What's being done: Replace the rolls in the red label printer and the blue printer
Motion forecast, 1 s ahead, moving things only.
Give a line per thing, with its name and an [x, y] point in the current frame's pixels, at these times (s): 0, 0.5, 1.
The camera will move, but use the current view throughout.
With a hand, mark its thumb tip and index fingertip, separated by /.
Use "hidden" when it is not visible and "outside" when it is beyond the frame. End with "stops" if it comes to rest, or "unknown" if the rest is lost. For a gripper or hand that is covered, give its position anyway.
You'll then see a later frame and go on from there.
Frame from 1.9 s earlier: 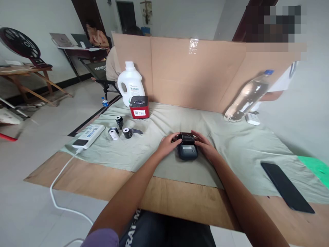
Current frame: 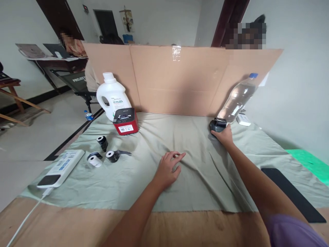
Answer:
red and black label printer: [125, 121] [125, 121] [142, 120]
left hand: [179, 166]/[186, 154] [112, 119]/[109, 116] [131, 125]/[132, 118]
right hand: [211, 131]/[226, 123] [145, 129]/[152, 116] [138, 131]/[150, 112]

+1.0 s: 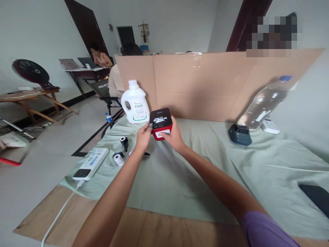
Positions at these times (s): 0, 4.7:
red and black label printer: [161, 124] [195, 150]
left hand: [151, 128]/[153, 122] [185, 155]/[185, 151]

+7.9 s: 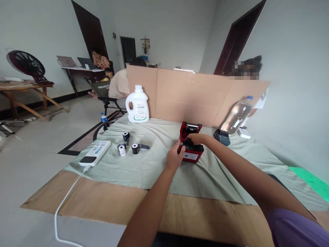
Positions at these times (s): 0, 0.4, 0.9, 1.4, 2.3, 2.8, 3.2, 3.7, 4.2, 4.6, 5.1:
thick black label roll: [135, 149] [135, 149] [135, 149] [135, 149] [171, 136] [189, 138] [189, 141] hidden hidden hidden hidden
thin black label roll: hidden hidden [169, 125] [142, 137] [145, 135] stops
left hand: [183, 147]/[182, 140] [183, 146]/[182, 140] [184, 147]/[183, 141] [185, 146]/[181, 139] [182, 147]/[180, 144] [188, 149]/[185, 139] [188, 144]/[190, 142] [191, 140]/[191, 145] [195, 137]/[193, 140] [193, 137]/[192, 140] [190, 141]/[190, 142]
right hand: [191, 142]/[188, 143] [193, 140]/[187, 140] [170, 125]/[167, 120] [143, 134]/[138, 133] [173, 138]/[175, 133] [193, 138]/[191, 137] [191, 140]/[190, 138] [201, 125]/[201, 127] [201, 138]/[200, 132] [200, 142]/[199, 133] [202, 133]/[200, 130]

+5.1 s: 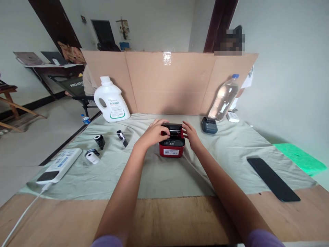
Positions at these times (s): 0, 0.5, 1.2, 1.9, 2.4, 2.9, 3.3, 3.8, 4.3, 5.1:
blue portable printer: [209, 126] [209, 126] [209, 126] [209, 126] [209, 126] [209, 126] [209, 126] [208, 123] [172, 133] [169, 140]
red and black label printer: [172, 141] [171, 141] [172, 141] [173, 142] [143, 115] [122, 124] [117, 122] stops
left hand: [168, 136]/[169, 136] [163, 134]/[163, 124] [166, 136]/[168, 129] [164, 135]/[164, 130] [131, 111]/[133, 109] unknown
right hand: [183, 125]/[181, 121] [181, 135]/[179, 125] [182, 134]/[180, 126] [178, 147]/[181, 132] [136, 126]/[143, 106] [117, 128]/[122, 113] [186, 123]/[195, 115] [203, 128]/[215, 126] [171, 139]/[179, 133] [164, 148]/[177, 136]

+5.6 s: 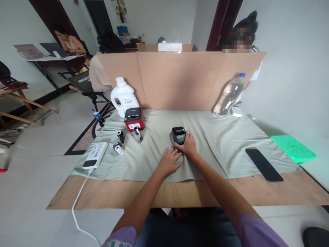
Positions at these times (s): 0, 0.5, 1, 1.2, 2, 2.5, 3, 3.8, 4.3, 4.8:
blue portable printer: [179, 135] [182, 138] [183, 141] [182, 141] [181, 142] [181, 142] [182, 142] [182, 141] stops
left hand: [182, 163]/[182, 154] [182, 166]/[185, 157] [174, 150]/[176, 147] [173, 143]/[174, 137] [171, 148]/[176, 140] [171, 148]/[177, 141] [173, 146]/[177, 140] [174, 142]/[174, 132] [175, 138]/[175, 129] [178, 134]/[180, 131]
right hand: [175, 143]/[185, 133] [179, 144]/[188, 137] [178, 147]/[188, 138] [177, 148]/[189, 134] [177, 150]/[189, 135] [177, 150]/[190, 135] [177, 150]/[190, 135] [178, 148]/[187, 136] [185, 145]/[186, 141] [189, 145]/[185, 145]

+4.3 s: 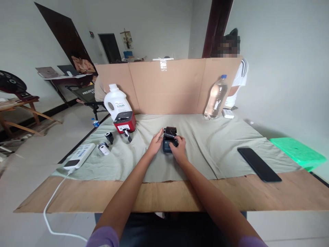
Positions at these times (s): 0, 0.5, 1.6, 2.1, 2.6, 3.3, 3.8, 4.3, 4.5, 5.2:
black label roll with loose end: [170, 138] [169, 136] [151, 137] [144, 139] [144, 139] [139, 138] [135, 139] [137, 139] [138, 139] [136, 141]
left hand: [162, 136]/[162, 128] [165, 132]/[168, 129] [156, 139]/[153, 136] [150, 139]/[148, 136] [145, 136]/[146, 137] [145, 139]/[136, 141] [143, 138]/[136, 141] unknown
right hand: [171, 143]/[173, 139] [175, 143]/[171, 143] [176, 141]/[173, 141] [163, 148]/[167, 136] [166, 145]/[168, 137] [168, 144]/[169, 137] stops

